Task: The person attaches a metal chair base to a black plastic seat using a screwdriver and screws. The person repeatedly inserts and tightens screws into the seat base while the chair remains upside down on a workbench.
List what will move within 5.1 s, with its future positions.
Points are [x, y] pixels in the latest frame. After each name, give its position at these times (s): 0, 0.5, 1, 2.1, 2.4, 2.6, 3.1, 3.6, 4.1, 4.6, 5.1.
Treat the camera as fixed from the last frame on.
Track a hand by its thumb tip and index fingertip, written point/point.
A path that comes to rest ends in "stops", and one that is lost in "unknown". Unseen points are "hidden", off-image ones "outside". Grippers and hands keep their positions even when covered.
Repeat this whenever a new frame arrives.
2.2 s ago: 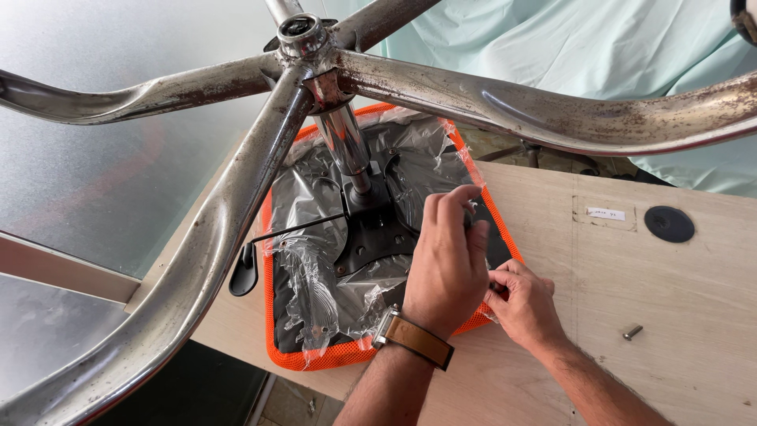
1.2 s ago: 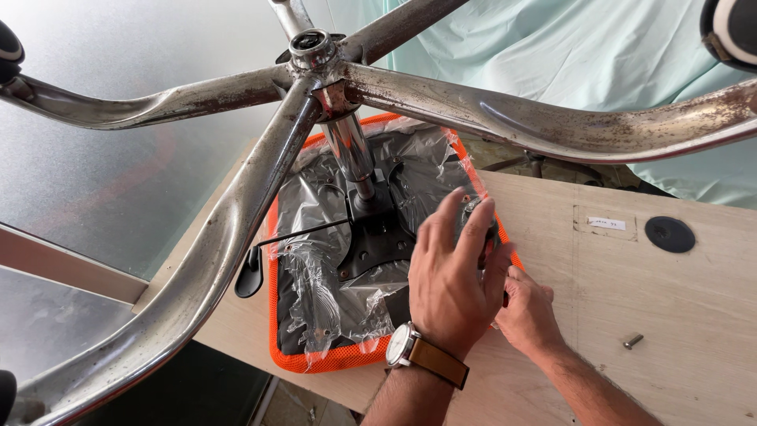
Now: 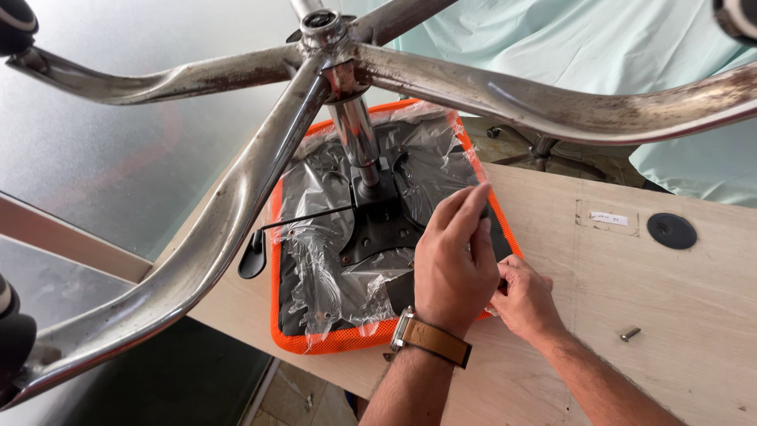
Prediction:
black and red screwdriver: [485, 225] [480, 220] [472, 222] [479, 219] [456, 228] [476, 219] [478, 221] [475, 221] [476, 219] [476, 226] [476, 216]
left hand: [487, 218]/[487, 182] [469, 230]/[473, 183] [476, 213]/[464, 172] [485, 213]/[483, 181] [475, 212]/[452, 183] [478, 214]/[473, 177] [493, 220]/[484, 187] [485, 218]/[483, 177] [477, 222]/[473, 185] [471, 228]/[468, 181] [475, 218]/[472, 169]

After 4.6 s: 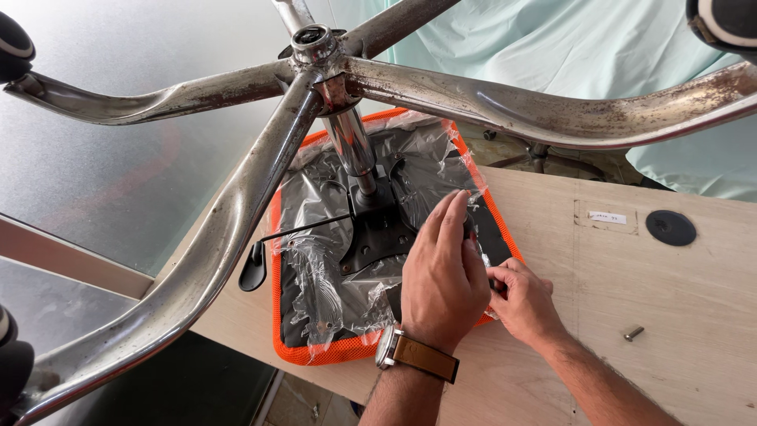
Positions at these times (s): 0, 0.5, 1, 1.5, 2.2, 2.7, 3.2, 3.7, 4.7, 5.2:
black and red screwdriver: [472, 234] [472, 225] [472, 230] [471, 232] [478, 242] [478, 236] [478, 237] [475, 241] [493, 228] [478, 227]
left hand: [468, 237]/[462, 190] [471, 226]/[466, 179] [481, 233]/[473, 186] [494, 225]/[472, 184] [479, 227]/[475, 194] [472, 226]/[477, 194] [468, 237]/[471, 188] [467, 232]/[459, 180] [490, 231]/[498, 188] [479, 231]/[467, 179]
right hand: [480, 291]/[482, 282] [480, 291]/[481, 284] [479, 291]/[484, 288] [480, 290]/[481, 283] [480, 291]/[481, 283] [481, 292]/[482, 283] [482, 294]/[485, 283] [483, 293]/[485, 280] [480, 295]/[491, 295] [483, 299]/[495, 291]

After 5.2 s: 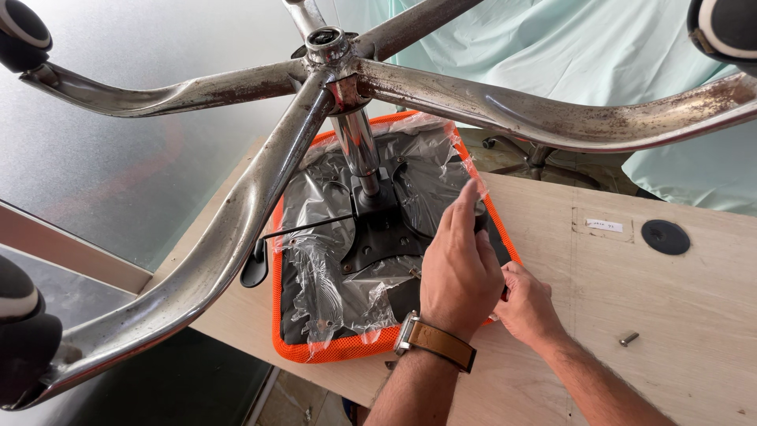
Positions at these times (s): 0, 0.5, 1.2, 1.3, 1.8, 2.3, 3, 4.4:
black and red screwdriver: [480, 226] [475, 235] [485, 225] [476, 235] [472, 243] [472, 240] [490, 221] [493, 241]
left hand: [481, 230]/[471, 179] [492, 235]/[463, 193] [484, 230]/[485, 196] [496, 234]/[482, 205] [496, 238]/[474, 201] [492, 228]/[471, 198] [493, 223]/[486, 183] [500, 234]/[492, 196]
right hand: [480, 300]/[491, 293] [482, 299]/[491, 291] [480, 295]/[491, 294] [481, 296]/[486, 287] [479, 294]/[486, 285] [482, 294]/[487, 279] [482, 296]/[495, 276] [484, 284]/[494, 261]

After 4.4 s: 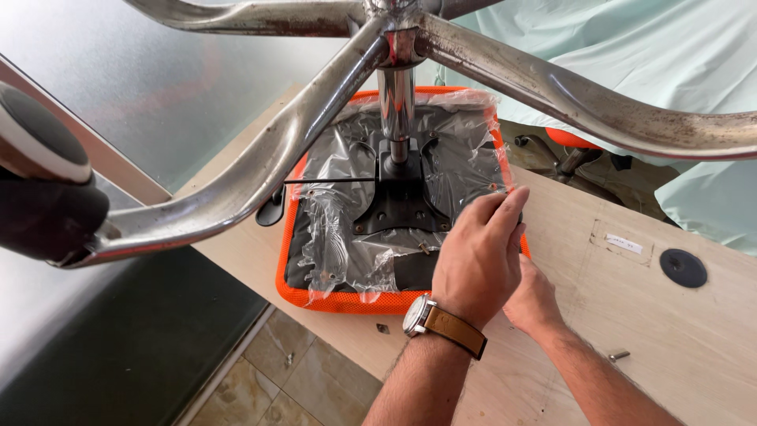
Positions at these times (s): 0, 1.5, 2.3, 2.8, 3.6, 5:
black and red screwdriver: [519, 225] [503, 219] [489, 219] [508, 218] [515, 224] hidden
left hand: [527, 220]/[529, 179] [521, 229]/[502, 205] [497, 213]/[494, 199] [507, 231]/[511, 180] [526, 228]/[534, 189] [539, 235]/[543, 194]
right hand: [488, 275]/[502, 256] [485, 280]/[500, 266] [484, 285]/[499, 273] [487, 284]/[502, 262] [488, 283]/[508, 251] [491, 286]/[506, 263]

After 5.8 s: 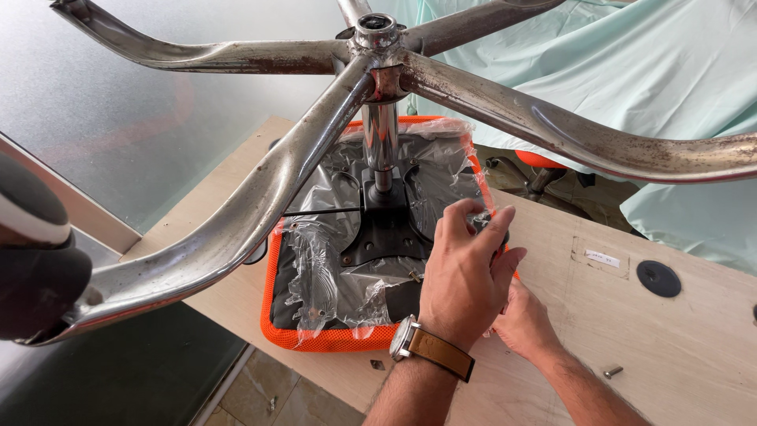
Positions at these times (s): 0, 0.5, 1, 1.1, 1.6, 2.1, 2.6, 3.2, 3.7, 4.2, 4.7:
black and red screwdriver: [498, 243] [506, 243] [501, 237] [510, 242] [515, 244] [521, 245] [511, 239] [499, 232] [498, 231] [513, 234] [504, 231]
left hand: [517, 254]/[505, 212] [527, 254]/[516, 220] [527, 255]/[514, 219] [524, 254]/[516, 223] [523, 249]/[522, 228] [532, 254]/[529, 224] [529, 250]/[536, 212] [519, 247]/[503, 194] [504, 238]/[503, 200] [518, 249]/[516, 208] [508, 241]/[506, 200]
right hand: [478, 314]/[488, 292] [480, 308]/[491, 289] [480, 313]/[494, 288] [481, 311]/[492, 293] [478, 313]/[492, 288] [480, 311]/[492, 291] [480, 309]/[495, 279] [474, 317]/[488, 293] [474, 315]/[489, 298] [479, 304]/[489, 290] [477, 312]/[492, 299]

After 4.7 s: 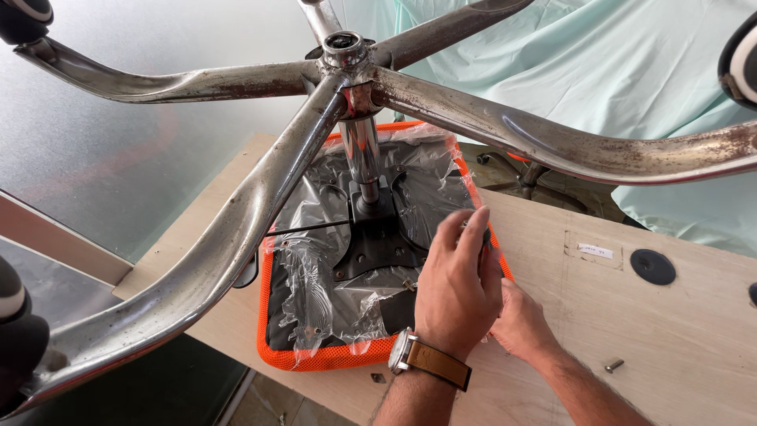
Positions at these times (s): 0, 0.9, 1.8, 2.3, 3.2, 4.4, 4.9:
black and red screwdriver: [485, 240] [476, 238] [491, 253] [522, 251] [493, 251] [495, 266] [502, 267]
left hand: [490, 250]/[484, 209] [486, 260]/[483, 213] [510, 259]/[495, 222] [538, 263]/[522, 234] [497, 257]/[494, 223] [508, 270]/[496, 237] [517, 273]/[507, 241]
right hand: [472, 315]/[487, 300] [473, 313]/[484, 299] [471, 315]/[484, 298] [476, 314]/[487, 291] [472, 308]/[486, 286] [473, 306]/[490, 277] [475, 304]/[484, 283]

